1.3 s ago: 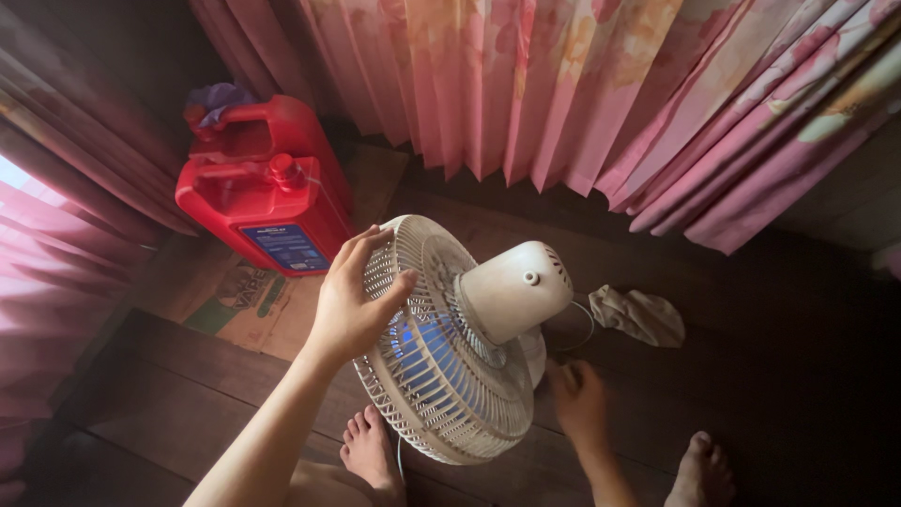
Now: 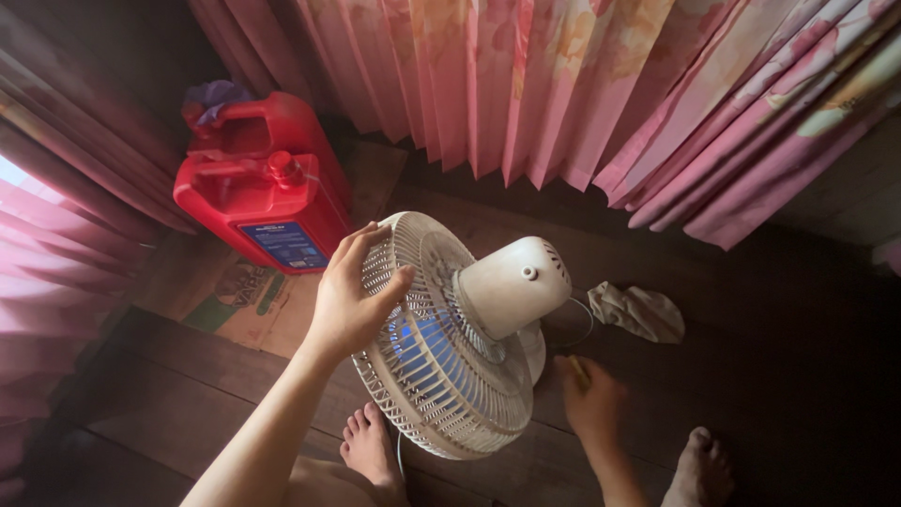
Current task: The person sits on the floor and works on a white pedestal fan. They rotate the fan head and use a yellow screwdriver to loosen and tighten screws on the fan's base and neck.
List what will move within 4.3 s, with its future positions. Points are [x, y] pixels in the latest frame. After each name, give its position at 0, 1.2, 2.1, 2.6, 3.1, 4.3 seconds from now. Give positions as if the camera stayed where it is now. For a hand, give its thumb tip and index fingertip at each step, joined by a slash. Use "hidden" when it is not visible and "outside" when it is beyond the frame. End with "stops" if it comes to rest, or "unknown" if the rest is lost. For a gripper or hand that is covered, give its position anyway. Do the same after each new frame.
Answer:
yellow-handled screwdriver: [577, 369] [577, 375] [571, 375] [543, 361] [564, 376] [570, 365]
right hand: [561, 362]/[567, 363] [562, 362]/[565, 370] [556, 365]/[565, 365] [546, 362]/[542, 379] [554, 365]/[552, 370] [555, 358]/[565, 359]

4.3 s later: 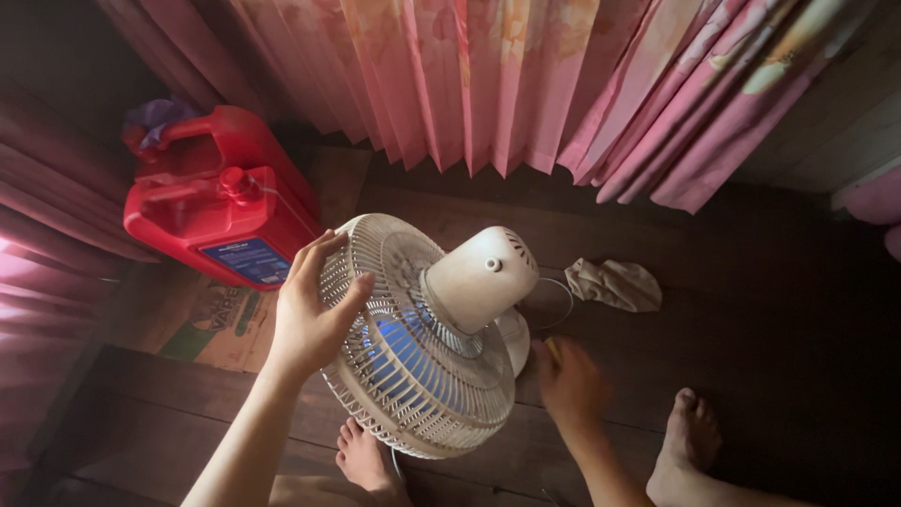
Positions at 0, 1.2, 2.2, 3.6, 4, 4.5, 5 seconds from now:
right hand: [536, 346]/[548, 345] [543, 344]/[537, 357] [537, 350]/[545, 361] [545, 342]/[544, 361] [544, 345]/[542, 364] [535, 351]/[546, 363] [536, 366]/[551, 355]

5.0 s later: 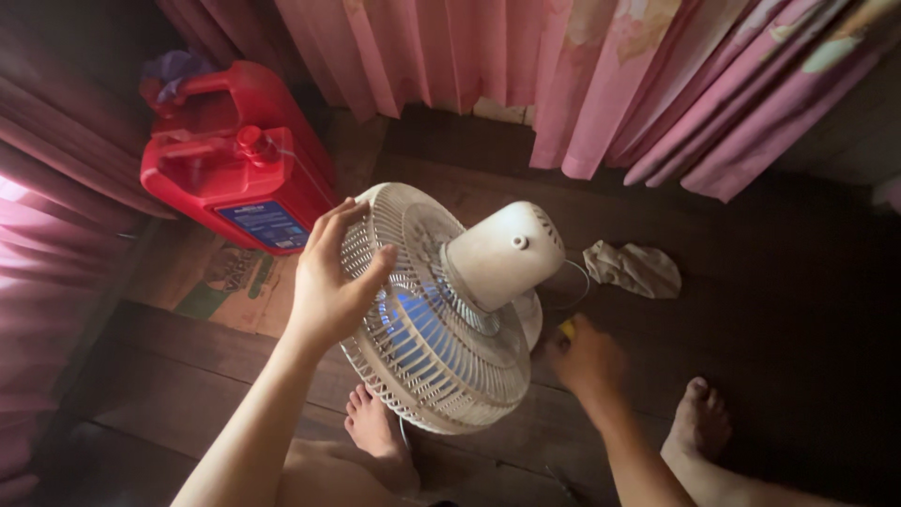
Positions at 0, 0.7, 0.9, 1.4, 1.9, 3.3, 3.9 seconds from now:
right hand: [551, 343]/[567, 333] [552, 332]/[568, 323] [559, 327]/[561, 330] [554, 328]/[565, 328] [558, 327]/[570, 327] [587, 326]/[578, 335] [583, 327]/[591, 322]

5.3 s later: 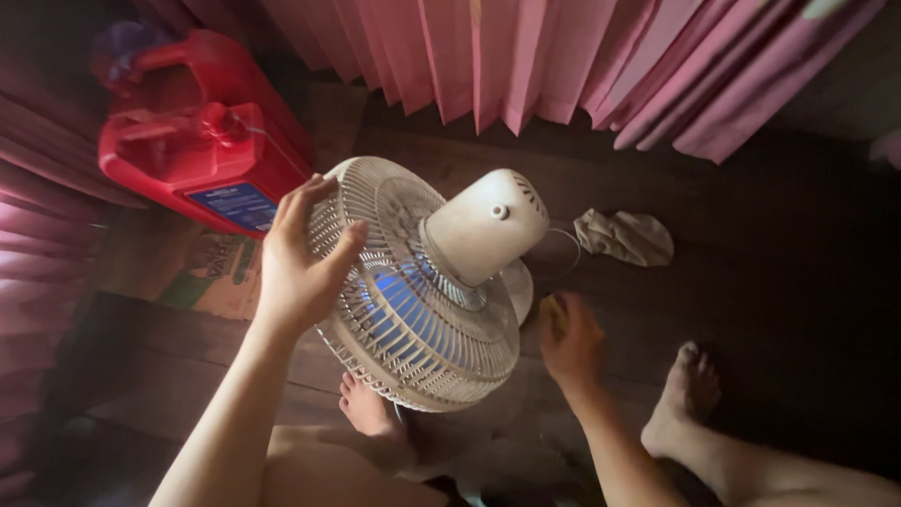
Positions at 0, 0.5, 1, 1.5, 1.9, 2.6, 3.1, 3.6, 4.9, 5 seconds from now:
white pedestal fan with blue blades: [421, 279] [425, 273] [427, 271] [426, 273] [423, 268] [424, 265] [417, 270] [417, 273] [445, 260] [450, 259]
yellow-handled screwdriver: [555, 306] [543, 300] [536, 297] [538, 304] [541, 296] [541, 289] [539, 291] [538, 295] stops
left hand: [360, 228]/[330, 182] [355, 225]/[331, 180] [353, 229]/[332, 179] [352, 229]/[329, 179] [347, 228]/[327, 177] [345, 227]/[323, 179] [340, 230]/[321, 182] [343, 230]/[324, 182] [355, 210]/[353, 161] [363, 196]/[360, 155]
right hand: [545, 304]/[558, 295] [549, 302]/[546, 300] [547, 302]/[541, 309] [548, 303]/[545, 305] [544, 300]/[543, 308] [546, 293]/[544, 298] [541, 304]/[544, 303] [549, 302]/[548, 302] [538, 304]/[546, 307] [538, 305]/[544, 309]

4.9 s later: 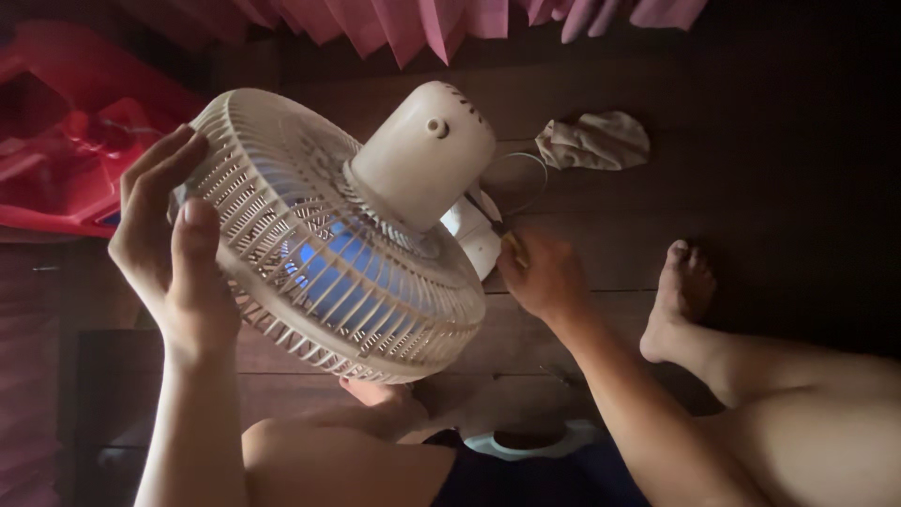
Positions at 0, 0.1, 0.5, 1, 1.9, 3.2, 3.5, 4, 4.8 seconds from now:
white pedestal fan with blue blades: [352, 232] [356, 230] [352, 217] [351, 214] [365, 200] [370, 207] [374, 195] [370, 195] [365, 200]
yellow-handled screwdriver: [504, 235] [506, 238] [488, 243] [483, 250] [490, 240] [473, 255] [471, 253] [472, 251] [468, 260]
left hand: [196, 205]/[197, 142] [196, 186]/[202, 131] [245, 121]/[230, 88] [222, 127]/[215, 90] [246, 183]/[236, 100] [237, 98]/[268, 67] [240, 100]/[271, 70] [248, 99]/[273, 70] [250, 92]/[272, 58]
right hand: [503, 245]/[512, 246] [503, 246]/[511, 249] [488, 256]/[495, 252] [489, 258]/[486, 267] [487, 246]/[488, 258] [481, 259]/[472, 269] [479, 260]/[472, 273] [473, 262]/[473, 269] [472, 261]/[469, 277]

